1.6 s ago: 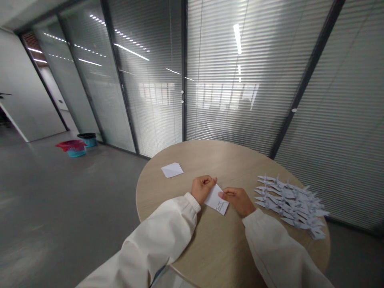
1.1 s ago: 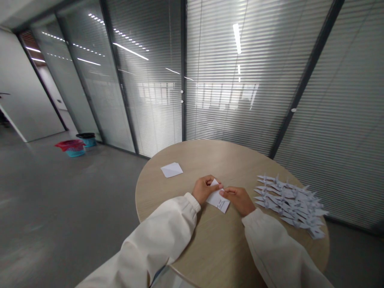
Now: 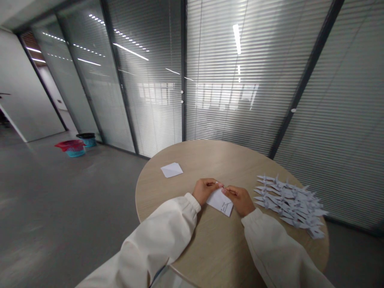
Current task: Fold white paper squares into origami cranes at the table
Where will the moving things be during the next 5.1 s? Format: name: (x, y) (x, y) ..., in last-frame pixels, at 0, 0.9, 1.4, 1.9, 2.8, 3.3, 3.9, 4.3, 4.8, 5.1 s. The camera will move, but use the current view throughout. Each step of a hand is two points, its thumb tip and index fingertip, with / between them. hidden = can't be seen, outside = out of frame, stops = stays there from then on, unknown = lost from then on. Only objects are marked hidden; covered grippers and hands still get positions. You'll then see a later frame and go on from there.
folded white paper with printed text: (220, 202) (219, 195) (220, 191) (225, 190) (220, 190) (217, 183) (221, 187) stops
left hand: (223, 185)/(222, 189) (218, 178)/(217, 184) (216, 177)/(215, 182) (216, 177)/(217, 186) (221, 185)/(222, 191) (217, 180)/(219, 182) (222, 186)/(226, 190) (224, 190)/(227, 192) (224, 190)/(227, 194) (224, 190)/(226, 196)
right hand: (224, 190)/(223, 196) (226, 188)/(223, 192) (229, 185)/(227, 189) (235, 182)/(232, 183) (232, 184)/(226, 178) (223, 194)/(220, 190) (227, 189)/(227, 189) (226, 189)/(228, 189) (227, 189)/(228, 190) (227, 189)/(230, 181)

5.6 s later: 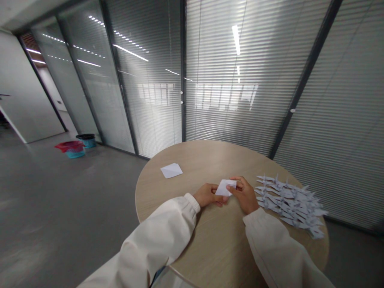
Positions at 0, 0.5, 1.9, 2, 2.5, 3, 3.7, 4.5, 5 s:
folded white paper with printed text: (225, 188) (226, 183) (229, 181) (229, 181) (228, 183) (228, 183) (226, 186) stops
left hand: (227, 199)/(228, 195) (221, 185)/(220, 182) (216, 179)/(218, 180) (217, 179)/(218, 181) (222, 186)/(222, 187) (224, 187)/(223, 190) (226, 193)/(225, 197) (227, 196)/(226, 199) (226, 193)/(225, 198)
right hand: (228, 186)/(231, 179) (231, 183)/(233, 177) (235, 182)/(237, 176) (235, 182)/(237, 176) (234, 183)/(236, 177) (233, 183)/(237, 177) (231, 186)/(233, 177) (229, 187)/(231, 178) (228, 187)/(233, 173)

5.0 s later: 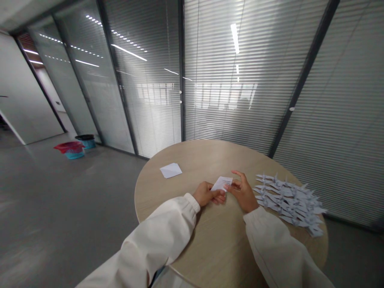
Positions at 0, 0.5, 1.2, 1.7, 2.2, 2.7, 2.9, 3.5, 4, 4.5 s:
folded white paper with printed text: (222, 184) (221, 181) (221, 180) (222, 181) (225, 179) (227, 180) (230, 178) (232, 179) stops
left hand: (225, 192)/(225, 198) (225, 190)/(224, 194) (224, 189)/(223, 192) (224, 190)/(224, 193) (223, 188)/(221, 192) (224, 189)/(223, 194) (223, 189)/(222, 190) stops
right hand: (227, 186)/(232, 172) (226, 187)/(230, 176) (227, 186)/(231, 176) (226, 188)/(229, 178) (227, 185)/(232, 176) (225, 187)/(230, 177) (228, 185)/(234, 175) (227, 186)/(234, 174) (231, 184)/(239, 174) (229, 185)/(237, 175)

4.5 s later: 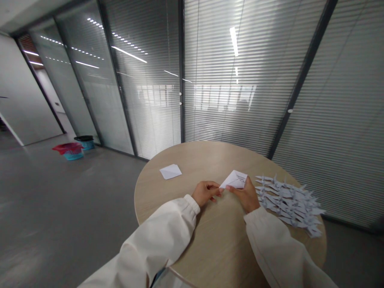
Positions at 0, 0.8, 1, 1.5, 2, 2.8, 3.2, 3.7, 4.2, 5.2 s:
folded white paper with printed text: (234, 180) (230, 183) (230, 184) (227, 182) (223, 182) (223, 182) (224, 181) (221, 183) (227, 201) (219, 193)
left hand: (223, 190)/(223, 191) (222, 193)/(219, 196) (222, 192)/(216, 196) (221, 192)/(218, 196) (221, 192)/(219, 194) (220, 191)/(219, 194) (218, 184)/(218, 184) (214, 180)/(215, 183) (223, 193)/(221, 197) (217, 186)/(217, 183)
right hand: (229, 186)/(237, 176) (225, 190)/(232, 177) (224, 191)/(231, 177) (226, 191)/(232, 176) (228, 189)/(232, 176) (231, 187)/(234, 174) (231, 186)/(234, 175) (225, 193)/(224, 184) (226, 189)/(224, 190) (228, 189)/(227, 190)

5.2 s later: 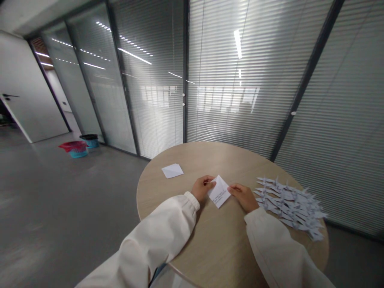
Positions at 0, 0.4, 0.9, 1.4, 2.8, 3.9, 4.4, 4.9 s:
left hand: (218, 184)/(217, 182) (221, 192)/(220, 182) (217, 183)/(218, 182) (214, 178)/(215, 183) (215, 181)/(213, 183) (220, 184)/(219, 186) stops
right hand: (228, 188)/(227, 189) (228, 187)/(227, 185) (231, 185)/(229, 180) (228, 189)/(223, 184) (222, 197)/(215, 192) (222, 190)/(219, 192) stops

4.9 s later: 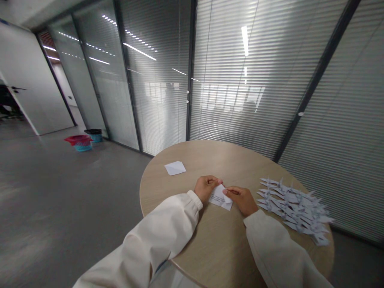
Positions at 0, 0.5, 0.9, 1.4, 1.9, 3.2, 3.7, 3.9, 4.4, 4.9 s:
folded white paper with printed text: (221, 197) (220, 199) (220, 200) (220, 200) (219, 197) (220, 195) (219, 191) (225, 190) (230, 192) (227, 197)
left hand: (223, 181)/(222, 186) (223, 183)/(220, 187) (225, 188)/(221, 187) (226, 189)/(223, 186) (224, 185)/(221, 183) (224, 187)/(219, 179) (221, 182)/(217, 177) (222, 181)/(220, 181) (224, 183)/(223, 186) (226, 189)/(226, 189)
right hand: (225, 191)/(222, 192) (225, 192)/(223, 195) (225, 193)/(221, 194) (225, 192)/(222, 194) (224, 193)/(221, 195) (226, 193)/(224, 196) (228, 189)/(225, 192) (233, 185)/(231, 186) (238, 183)/(235, 183) (234, 184)/(231, 186)

